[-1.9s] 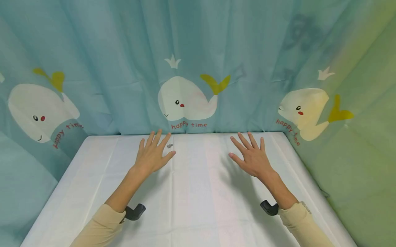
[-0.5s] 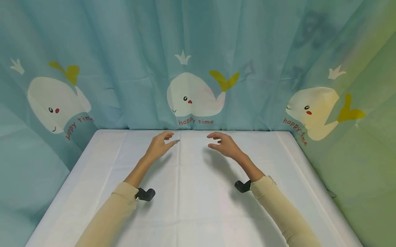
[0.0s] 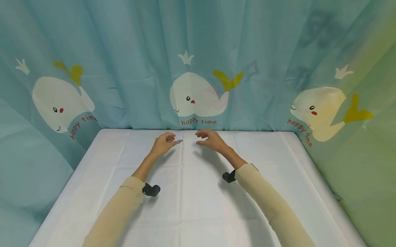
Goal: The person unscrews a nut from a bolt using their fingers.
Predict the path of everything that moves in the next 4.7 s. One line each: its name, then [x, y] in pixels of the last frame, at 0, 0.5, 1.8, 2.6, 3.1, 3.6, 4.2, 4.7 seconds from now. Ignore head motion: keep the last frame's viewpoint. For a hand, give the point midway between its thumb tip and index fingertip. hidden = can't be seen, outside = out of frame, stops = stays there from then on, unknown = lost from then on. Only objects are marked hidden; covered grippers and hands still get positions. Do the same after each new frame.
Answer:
small silver bolt: [180, 141] [180, 141] [179, 141] [184, 139] [191, 138] [200, 139] [214, 141] [223, 139]
small silver nut: [179, 141] [179, 141] hidden hidden [192, 138] [202, 139] [214, 141] [223, 140]
left hand: [175, 139] [177, 141] [177, 142] [183, 139] [191, 139] [200, 140] [212, 141] [221, 141]
right hand: [196, 139] [183, 140] [180, 142] [185, 139] [192, 139] [203, 140] [215, 141] [225, 141]

